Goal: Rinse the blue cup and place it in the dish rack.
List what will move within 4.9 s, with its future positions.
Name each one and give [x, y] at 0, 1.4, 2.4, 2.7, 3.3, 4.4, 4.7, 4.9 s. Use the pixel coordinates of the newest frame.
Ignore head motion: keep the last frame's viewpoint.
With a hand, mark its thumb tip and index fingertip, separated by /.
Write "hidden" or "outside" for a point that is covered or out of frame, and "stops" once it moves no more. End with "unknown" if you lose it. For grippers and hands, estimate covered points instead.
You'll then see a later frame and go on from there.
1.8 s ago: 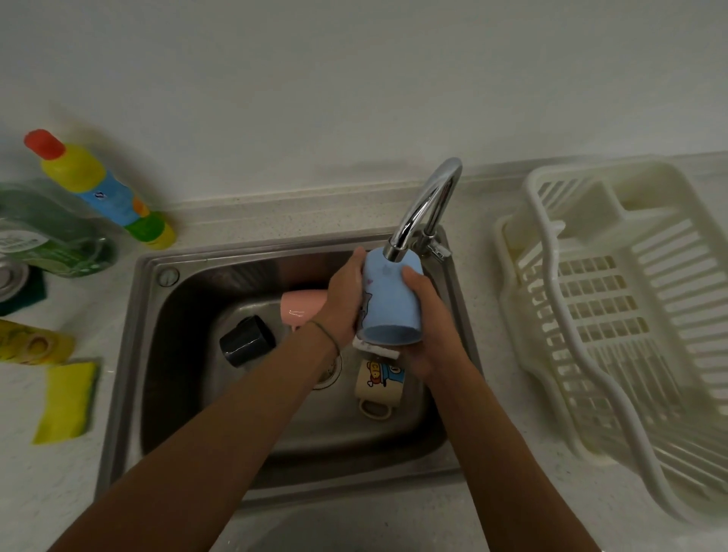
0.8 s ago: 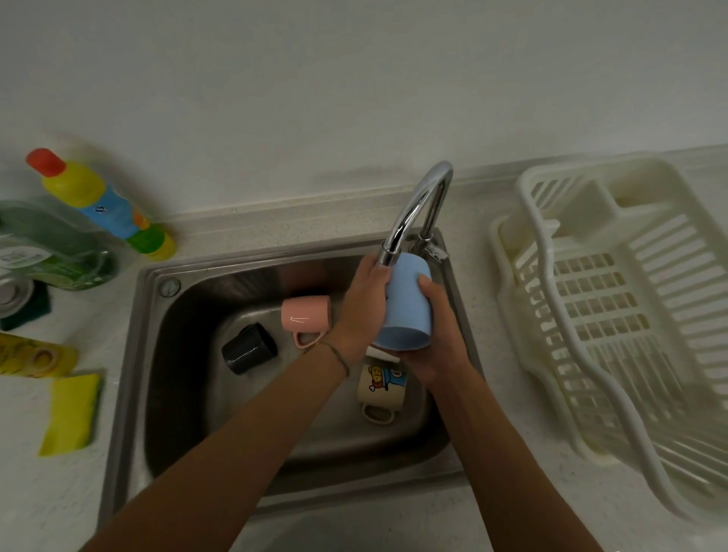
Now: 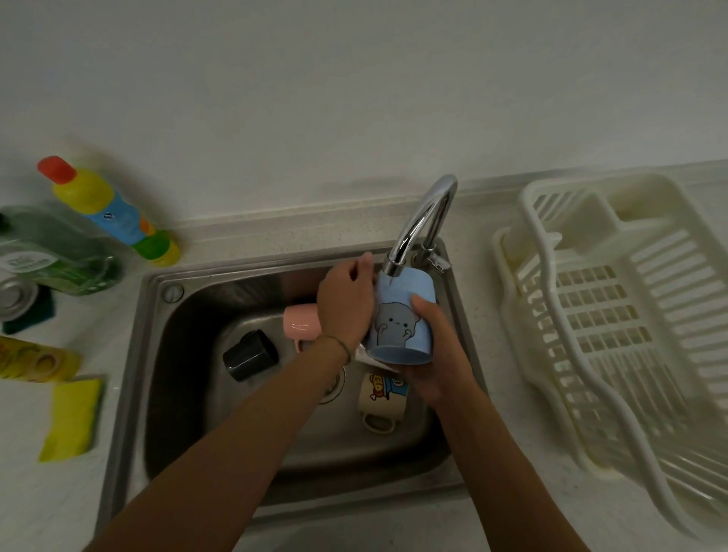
light blue cartoon mug: [402, 318] [418, 337] [405, 325] [406, 316] [372, 300] [361, 292] [362, 301] [359, 304]
left hand: [368, 257]/[375, 280] [388, 279]/[384, 281] [377, 270]/[386, 266] [385, 285]/[373, 260] [347, 283]/[364, 287] [345, 281]/[350, 280] [345, 284]/[358, 288] [334, 276]/[349, 289]
right hand: [404, 302]/[390, 305] [419, 334]/[429, 303] [429, 306]/[402, 306] [430, 297]/[400, 299] [373, 290]/[398, 263] [351, 278]/[374, 271] [360, 280]/[376, 278] [363, 268]/[366, 272]

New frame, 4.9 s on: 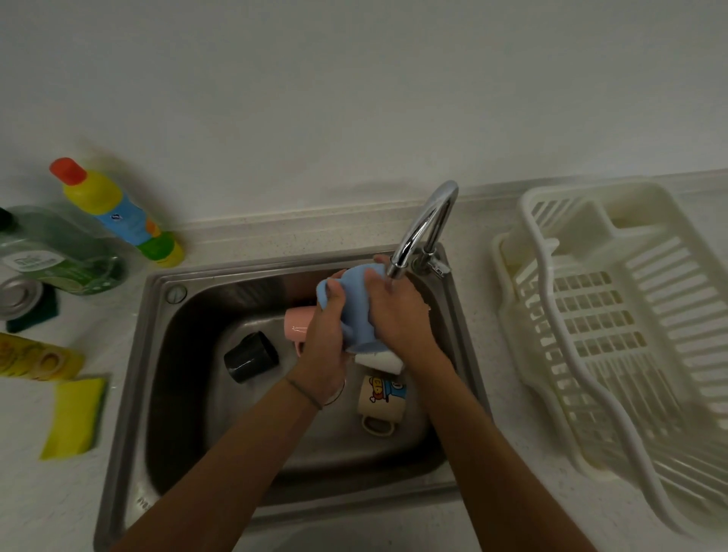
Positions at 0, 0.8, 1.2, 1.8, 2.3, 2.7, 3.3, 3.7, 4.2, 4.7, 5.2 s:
light blue cartoon mug: [361, 307] [379, 297] [369, 304] [359, 292] [368, 304] [366, 300] [362, 297] [360, 305] [358, 312] [358, 305] [365, 315]
left hand: [337, 279]/[351, 293] [360, 284]/[353, 266] [385, 276]/[350, 274] [356, 274]/[344, 265] [358, 271]/[358, 274] [385, 276]/[359, 277] [363, 271]/[357, 275] [354, 284]/[353, 285] [373, 290]/[344, 295] [350, 290]/[345, 295] [347, 287]/[351, 304]
right hand: [365, 272]/[368, 275] [366, 280]/[386, 273] [391, 271]/[380, 279] [375, 263]/[365, 284] [372, 258]/[363, 269] [381, 263]/[376, 273] [372, 275]/[371, 282] [369, 274]/[368, 282] [378, 273]/[366, 293] [361, 290]/[365, 282] [402, 305]/[392, 297]

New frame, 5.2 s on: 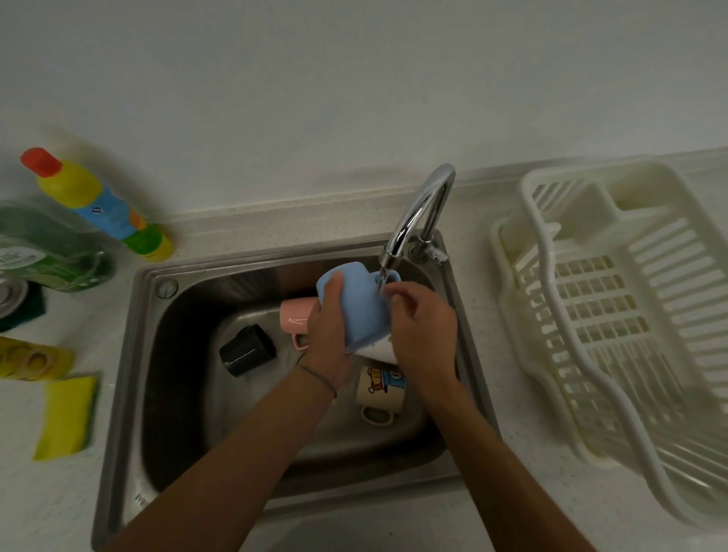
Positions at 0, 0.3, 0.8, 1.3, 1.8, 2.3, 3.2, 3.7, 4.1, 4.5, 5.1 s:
light blue cartoon mug: [359, 305] [374, 309] [378, 291] [391, 282] [374, 318] [378, 344] [681, 250] [651, 282] [668, 261] stops
left hand: [341, 277]/[345, 294] [359, 278]/[372, 298] [360, 267]/[380, 287] [372, 262]/[395, 277] [368, 284]/[370, 309] [359, 313]/[359, 318] [628, 290]/[680, 185] [618, 309]/[641, 246] [646, 292]/[632, 227] [617, 270]/[636, 215] [613, 285]/[632, 242]
right hand: [397, 295]/[388, 286] [415, 280]/[413, 267] [412, 268]/[420, 247] [422, 261]/[422, 241] [405, 338]/[400, 317] [400, 345]/[401, 333] [666, 276]/[669, 303] [646, 305]/[642, 306] [641, 305]/[678, 257] [631, 288]/[682, 253] [648, 306]/[674, 259]

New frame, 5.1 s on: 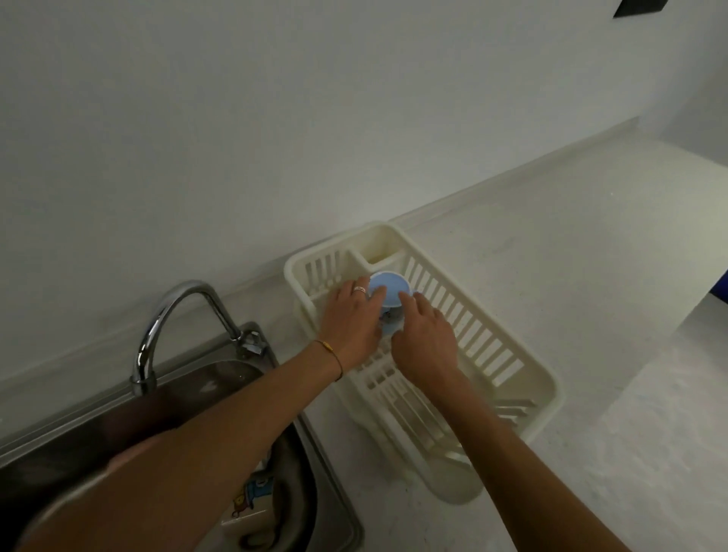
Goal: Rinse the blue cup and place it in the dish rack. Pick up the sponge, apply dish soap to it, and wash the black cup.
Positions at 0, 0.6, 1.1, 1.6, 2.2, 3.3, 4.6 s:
left hand: [379, 324]/[380, 288] [195, 440]/[189, 394] outside outside outside outside outside
right hand: [401, 333]/[405, 292] [210, 433]/[215, 389] outside outside outside outside outside

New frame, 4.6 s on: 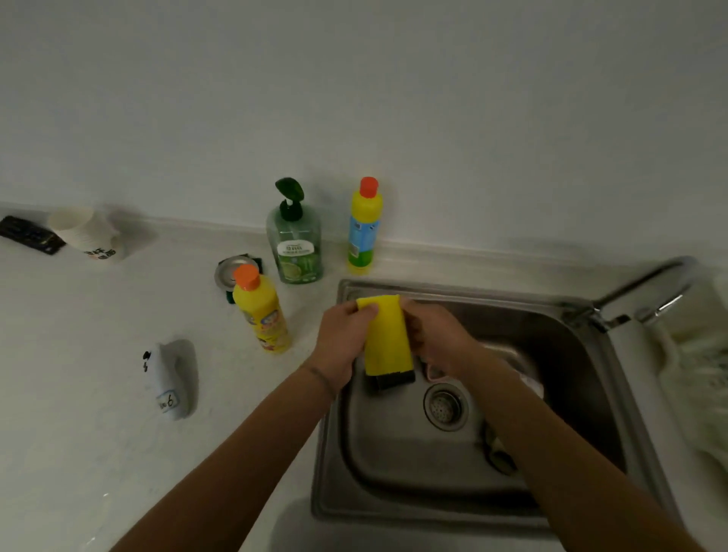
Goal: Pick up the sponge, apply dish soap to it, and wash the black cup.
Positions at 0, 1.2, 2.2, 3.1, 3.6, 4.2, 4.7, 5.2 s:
yellow sponge: [386, 336] [458, 388] [476, 397] [467, 384] [467, 399] [471, 416] [454, 412] [436, 390]
black mug: [392, 377] [396, 365] [436, 391] [481, 378] [485, 376] [493, 378] [474, 377] [463, 368]
left hand: [373, 304]/[375, 302] [413, 355]/[370, 354] [432, 354]/[439, 368] [471, 356]/[462, 364] [475, 354]/[464, 359] [476, 374]/[466, 350] [460, 367]/[449, 344] [448, 358]/[438, 336]
right hand: [398, 300]/[387, 313] [468, 370]/[460, 373] [489, 380]/[474, 367] [480, 393]/[477, 390] [466, 415]/[455, 384] [475, 419]/[464, 394] [460, 417]/[448, 391] [444, 398]/[427, 377]

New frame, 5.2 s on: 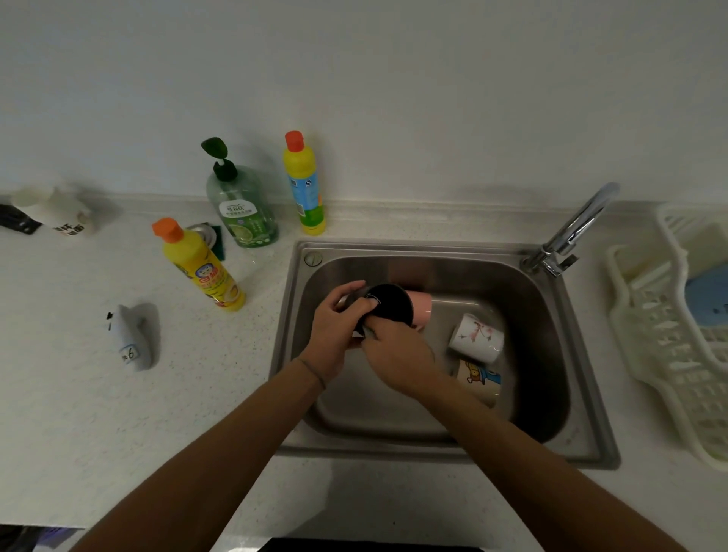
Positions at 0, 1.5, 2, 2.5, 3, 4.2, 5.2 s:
yellow sponge: [369, 333] hidden [371, 337] [370, 342] [369, 348] hidden [355, 342]
black mug: [384, 308] [384, 305] [385, 310] [379, 312] [381, 313] [375, 310] [370, 314]
right hand: [365, 336]/[355, 320] [375, 338]/[369, 329] [371, 342]/[360, 325] [381, 347]/[367, 321] [370, 347]/[362, 329] [374, 344]/[361, 326] [351, 347]/[346, 340]

